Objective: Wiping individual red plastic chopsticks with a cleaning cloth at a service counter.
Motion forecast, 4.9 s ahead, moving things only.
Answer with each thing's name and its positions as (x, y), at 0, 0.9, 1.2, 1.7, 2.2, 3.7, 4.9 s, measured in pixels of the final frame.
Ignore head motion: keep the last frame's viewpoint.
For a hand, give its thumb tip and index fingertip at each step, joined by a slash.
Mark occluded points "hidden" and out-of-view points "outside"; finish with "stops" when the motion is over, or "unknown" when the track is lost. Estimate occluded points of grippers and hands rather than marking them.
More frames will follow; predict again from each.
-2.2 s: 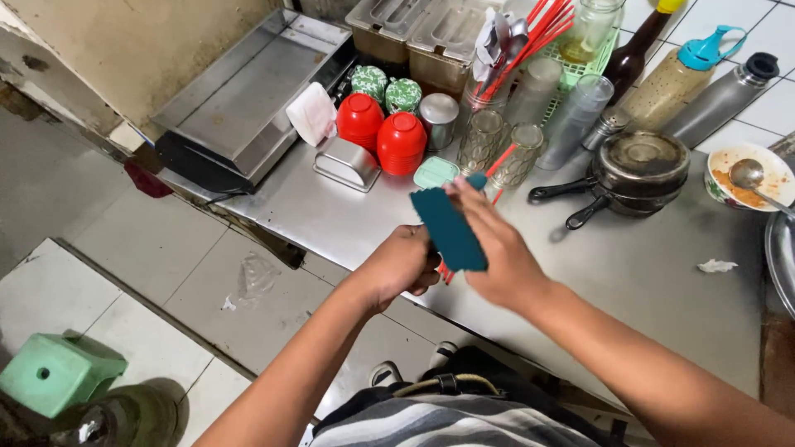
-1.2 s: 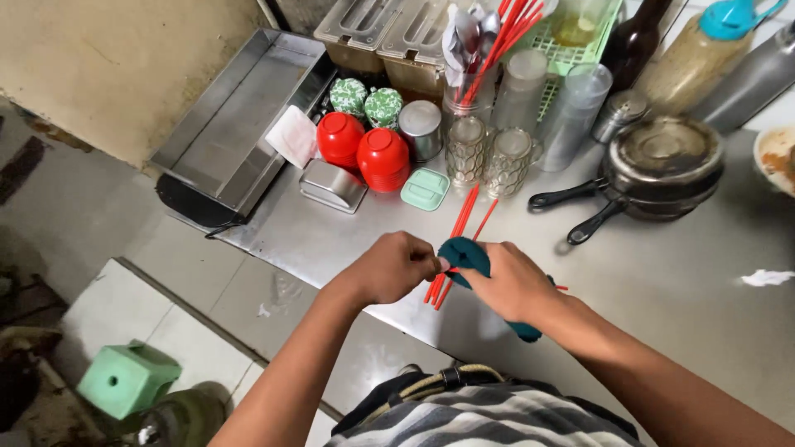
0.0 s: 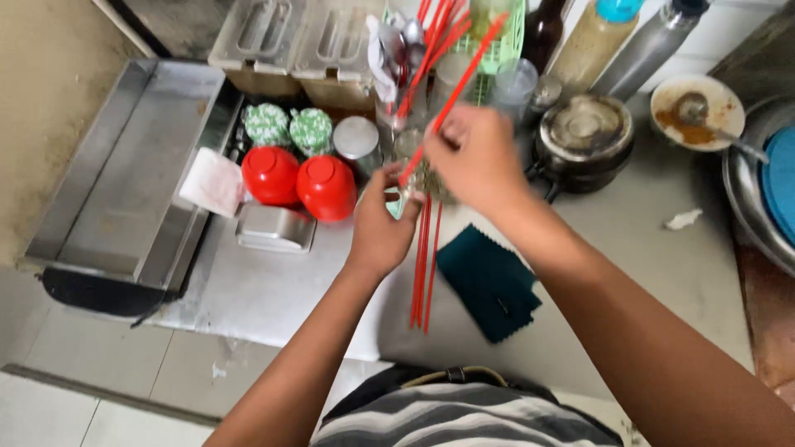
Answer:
dark teal cleaning cloth: (488, 282) (488, 282) (488, 282) (488, 282) (480, 267) (409, 219) (422, 243)
red plastic chopstick: hidden (411, 253) (410, 245) (405, 241) (408, 252) (412, 238) (448, 264)
left hand: (418, 197)/(404, 179) (402, 274)/(388, 271) (404, 273)/(398, 276) (410, 281)/(398, 284) (402, 287)/(409, 306) (395, 274)/(394, 272) (437, 309)/(447, 325)
right hand: (426, 143)/(429, 146) (435, 284)/(445, 284) (430, 284)/(435, 281) (423, 272)/(426, 277) (463, 322)/(481, 267) (416, 216)/(402, 215) (458, 231)/(435, 237)

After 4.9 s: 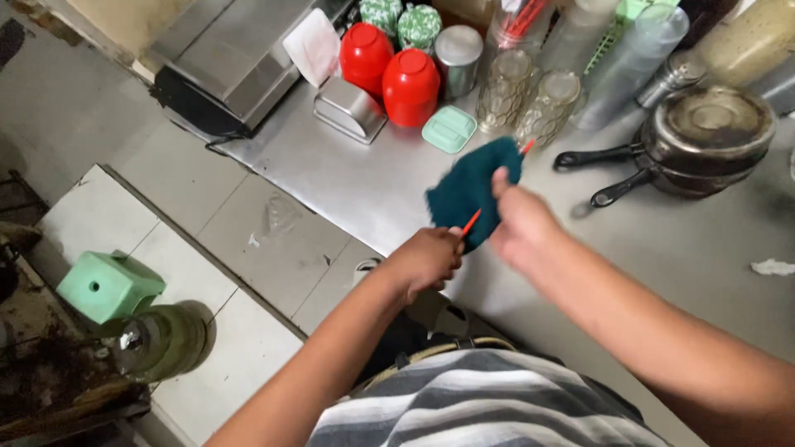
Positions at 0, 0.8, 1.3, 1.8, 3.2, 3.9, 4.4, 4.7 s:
dark teal cleaning cloth: (472, 190) (472, 217) (494, 208) (476, 195) (522, 272) (459, 212) (482, 187) (484, 179)
red plastic chopstick: (488, 192) (490, 228) (491, 234) hidden (485, 250) (473, 161) (496, 176) (500, 175)
left hand: (459, 231)/(463, 251) (468, 245)/(463, 261) (480, 249)/(470, 263) (459, 269)/(459, 263) (438, 242)/(433, 251) (442, 202)/(454, 202) (461, 223)/(457, 227) (460, 230)/(461, 231)
right hand: (512, 166)/(487, 166) (495, 205)/(476, 205) (516, 195)/(490, 198) (440, 197)/(460, 192) (495, 264)/(521, 263) (487, 258)/(475, 190) (526, 165)/(495, 167) (532, 166)/(497, 166)

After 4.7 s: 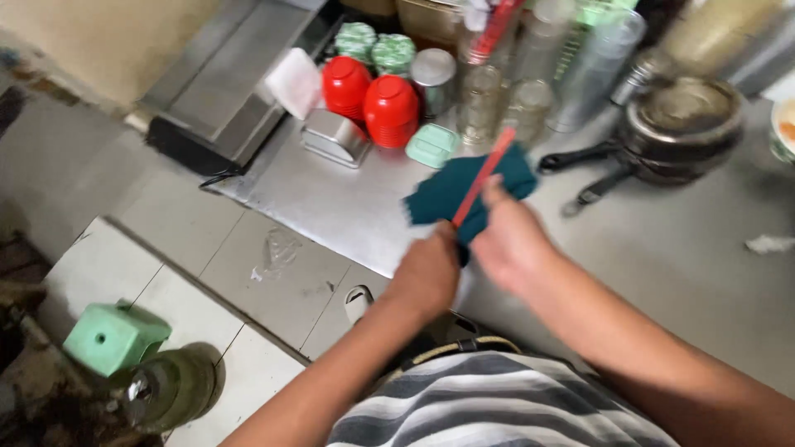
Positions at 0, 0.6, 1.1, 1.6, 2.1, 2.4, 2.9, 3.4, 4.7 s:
dark teal cleaning cloth: (468, 192) (495, 209) (527, 185) (489, 196) (468, 207) (487, 178) (473, 223) (493, 197) (405, 230)
red plastic chopstick: (478, 186) (496, 191) (491, 204) (474, 215) (467, 190) (468, 206) (458, 213) (530, 259) (494, 274)
left hand: (446, 241)/(447, 242) (470, 239)/(467, 261) (469, 243)/(467, 257) (467, 225)/(463, 249) (445, 243)/(452, 241) (448, 241)/(452, 261) (442, 239)/(441, 252) (416, 215)/(411, 217) (393, 238)/(401, 239)
right hand: (507, 176)/(475, 178) (511, 198)/(501, 192) (511, 199)/(511, 197) (498, 230)/(475, 184) (482, 255)/(452, 205) (505, 169)/(498, 154) (480, 204)/(475, 180) (495, 172)/(486, 161) (373, 248)/(395, 244)

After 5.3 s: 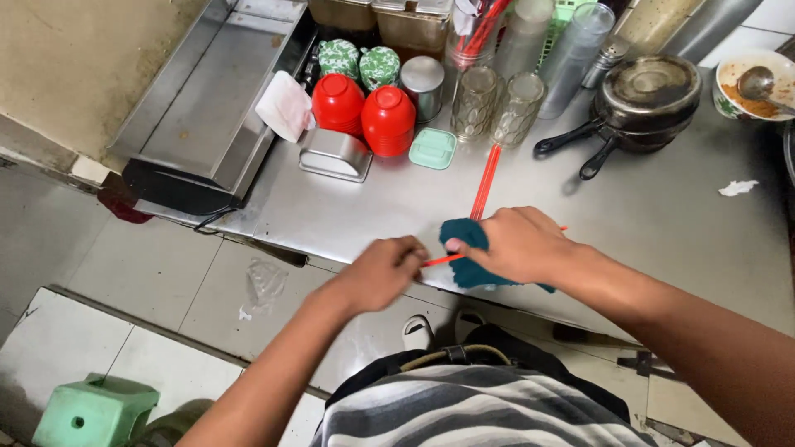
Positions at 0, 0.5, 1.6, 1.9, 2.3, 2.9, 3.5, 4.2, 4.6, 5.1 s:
dark teal cleaning cloth: (472, 255) (564, 173) (472, 245) (464, 261) (477, 238) (431, 215) (463, 213) (476, 199) (495, 185) (487, 193)
red plastic chopstick: (484, 250) (388, 195) (444, 213) (473, 253) (471, 248) (432, 191) (444, 206) (462, 225) (476, 216) (482, 205)
left hand: (418, 255)/(423, 255) (372, 248)/(380, 255) (417, 219)/(417, 190) (416, 254)/(411, 250) (434, 259)/(425, 274) (420, 235)/(428, 241) (426, 231)/(432, 248) (449, 240)/(453, 257) stops
right hand: (452, 247)/(485, 254) (567, 135)/(562, 152) (428, 237)/(433, 216) (441, 273)/(466, 259) (470, 256)/(472, 233) (458, 233)/(436, 183) (465, 244)/(434, 185) (480, 238)/(461, 189) (497, 207)/(489, 169) (505, 155)/(480, 156)

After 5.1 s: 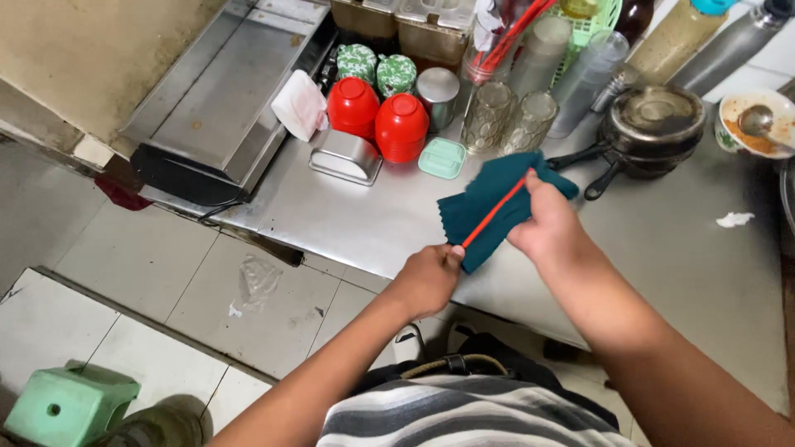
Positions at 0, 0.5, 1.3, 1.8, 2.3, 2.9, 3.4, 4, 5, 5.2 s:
dark teal cleaning cloth: (497, 205) (464, 220) (457, 222) (468, 268) (497, 276) (551, 210) (525, 202) (535, 182) (532, 226) (532, 226)
red plastic chopstick: (492, 216) (466, 223) (470, 215) (465, 255) (488, 268) (501, 227) (538, 207) (561, 199) (513, 134) (551, 44)
left hand: (461, 247)/(456, 266) (438, 254)/(433, 274) (454, 248)/(449, 285) (435, 220)/(420, 237) (439, 251)/(428, 265) (453, 257)/(441, 275) (510, 240)/(519, 256) (534, 231)/(543, 246) (498, 198)/(500, 202) (514, 128)/(507, 126)
right hand: (517, 170)/(492, 169) (500, 179)/(472, 184) (468, 202)/(461, 200) (445, 247)/(456, 253) (486, 272)/(498, 266) (566, 209)/(576, 189) (568, 229)/(556, 172) (581, 207)/(567, 154) (536, 161)/(521, 168) (536, 57)/(538, 70)

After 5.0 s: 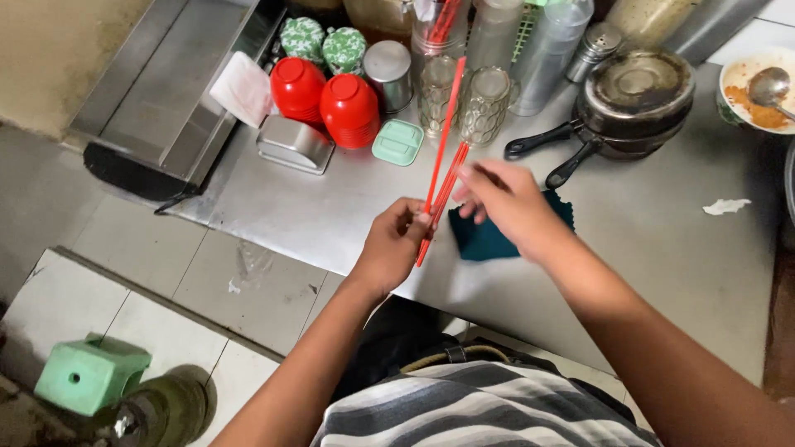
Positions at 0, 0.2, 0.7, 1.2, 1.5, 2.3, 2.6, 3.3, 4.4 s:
dark teal cleaning cloth: (503, 231) (503, 231) (503, 231) (503, 231) (503, 231) (506, 212) (519, 186) (455, 170) (475, 158)
red plastic chopstick: (443, 143) (470, 42) outside hidden hidden hidden hidden hidden hidden
red plastic chopstick: hidden hidden hidden (420, 188) (424, 183) (415, 177) (433, 169) (480, 180) (482, 221)
left hand: (427, 214)/(433, 217) (439, 138)/(438, 133) (411, 141)/(408, 150) (411, 220)/(399, 208) (418, 219)/(405, 213) (394, 219)/(391, 222) (411, 218)/(417, 221) (458, 223)/(452, 224) (459, 265)/(468, 270)
right hand: (463, 174)/(455, 180) (445, 62)/(452, 75) outside (435, 190)/(444, 190) (426, 229)/(436, 230) (485, 239)/(491, 208) (542, 159)/(545, 156) (488, 148)/(474, 162) (498, 147)/(484, 144)

